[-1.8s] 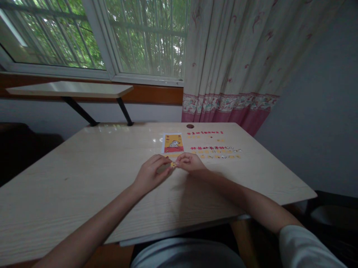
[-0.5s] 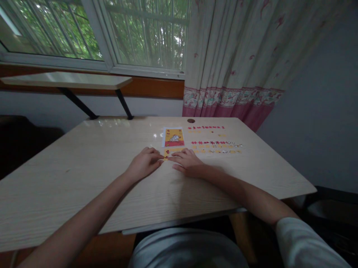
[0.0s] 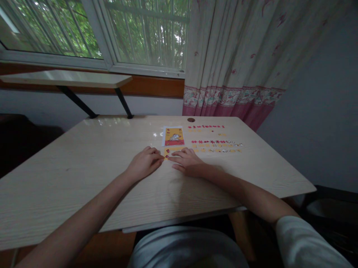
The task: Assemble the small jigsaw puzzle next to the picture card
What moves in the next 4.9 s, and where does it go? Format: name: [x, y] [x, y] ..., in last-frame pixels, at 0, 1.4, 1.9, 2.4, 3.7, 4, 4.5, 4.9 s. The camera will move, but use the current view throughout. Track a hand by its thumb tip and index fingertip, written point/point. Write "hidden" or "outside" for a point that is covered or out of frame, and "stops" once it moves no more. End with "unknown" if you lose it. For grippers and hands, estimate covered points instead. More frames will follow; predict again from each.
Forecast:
yellow puzzle piece with dark oval: [219, 134] [219, 134] [219, 134] [219, 134] [219, 135] [219, 135] [190, 143] [172, 156]
left hand: [162, 160]/[164, 160] [158, 160]/[166, 158] [159, 159]/[165, 158] [160, 160]/[164, 159] [157, 159]/[161, 157] [157, 159]/[162, 158] [167, 156]/[170, 156] [170, 156]/[169, 157]
right hand: [172, 167]/[168, 159] [185, 154]/[184, 150] [185, 154]/[184, 150] [185, 154]/[184, 150] [219, 137]/[219, 136] [218, 135]/[219, 134] [190, 144]/[191, 142] [173, 158]/[172, 154]

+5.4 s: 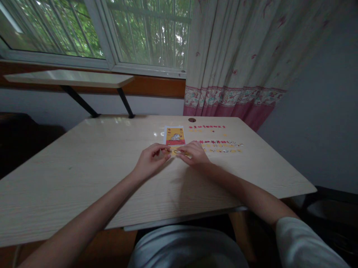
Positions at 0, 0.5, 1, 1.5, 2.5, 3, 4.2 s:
yellow puzzle piece with dark oval: [173, 153] [172, 156] [166, 160] stops
left hand: [170, 155]/[170, 150] [169, 157]/[170, 153] [162, 161]/[163, 159] [162, 162]/[163, 159] [158, 160]/[164, 159] [164, 157]/[166, 150] [164, 156]/[165, 150]
right hand: [176, 155]/[175, 151] [175, 156]/[174, 153] [184, 153]/[183, 152] [185, 153]/[183, 152] [187, 153]/[185, 151] [186, 154]/[186, 149] [188, 152]/[187, 147]

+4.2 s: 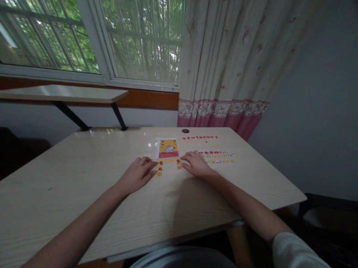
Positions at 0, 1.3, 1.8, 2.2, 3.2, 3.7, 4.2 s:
yellow and red picture card: [168, 148] [168, 148] [165, 141] [164, 141] [164, 146] stops
left hand: [156, 170]/[158, 164] [158, 166]/[160, 163] [159, 152]/[159, 144] [163, 148]/[163, 146] [160, 160]/[160, 153] stops

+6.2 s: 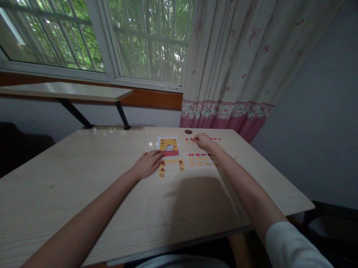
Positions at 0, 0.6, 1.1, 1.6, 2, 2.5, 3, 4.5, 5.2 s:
plain yellow puzzle piece: [193, 143] [195, 142] [193, 144] [192, 146] [177, 159] [168, 168] [167, 172] [162, 179] [162, 180]
left hand: [162, 160]/[165, 154] [163, 160]/[165, 154] [162, 159]/[165, 155] [162, 159]/[166, 154] [169, 159]/[169, 163] [167, 169]/[165, 171] [166, 170]/[165, 172] [161, 176]/[162, 165] [159, 171]/[160, 164]
right hand: [196, 141]/[192, 141] [199, 143]/[196, 143] [193, 147]/[193, 145] [193, 149]/[191, 147] [177, 161]/[178, 159] [171, 171]/[170, 170] [171, 173]/[171, 172] [164, 182]/[164, 181] [187, 163]/[184, 162]

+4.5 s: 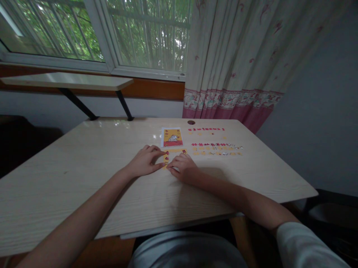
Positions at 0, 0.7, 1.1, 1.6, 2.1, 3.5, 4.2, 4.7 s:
plain yellow puzzle piece: [224, 137] [224, 137] [224, 137] [224, 137] [224, 137] [226, 137] [216, 134] [188, 154]
left hand: [165, 164]/[166, 154] [163, 159]/[163, 153] [164, 164]/[164, 152] [164, 165]/[164, 153] [164, 164]/[164, 153] [164, 163]/[164, 153] [164, 159]/[164, 151] [182, 158]/[183, 161]
right hand: [168, 169]/[168, 168] [189, 152]/[187, 151] [186, 156]/[184, 152] [186, 157]/[184, 152] [186, 157]/[184, 152] [229, 135]/[229, 136] [217, 135]/[216, 133] [189, 155]/[190, 153]

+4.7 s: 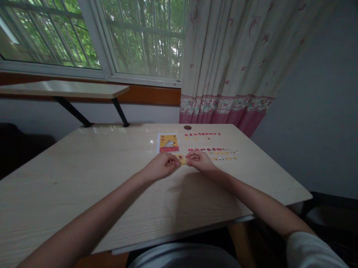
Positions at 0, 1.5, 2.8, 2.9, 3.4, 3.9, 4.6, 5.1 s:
yellow puzzle piece with red tip: [208, 138] [208, 138] [208, 138] [208, 138] [208, 138] [202, 143] [189, 154] [182, 166]
left hand: [178, 165]/[179, 167] [161, 160]/[165, 158] [160, 160]/[164, 159] [160, 160]/[164, 159] [160, 160]/[164, 159] [160, 160]/[164, 159] [174, 165]/[177, 166] [182, 169]/[182, 171]
right hand: [184, 162]/[186, 159] [185, 169]/[184, 166] [185, 168]/[182, 166] [189, 161]/[185, 159] [208, 138]/[209, 137] unknown

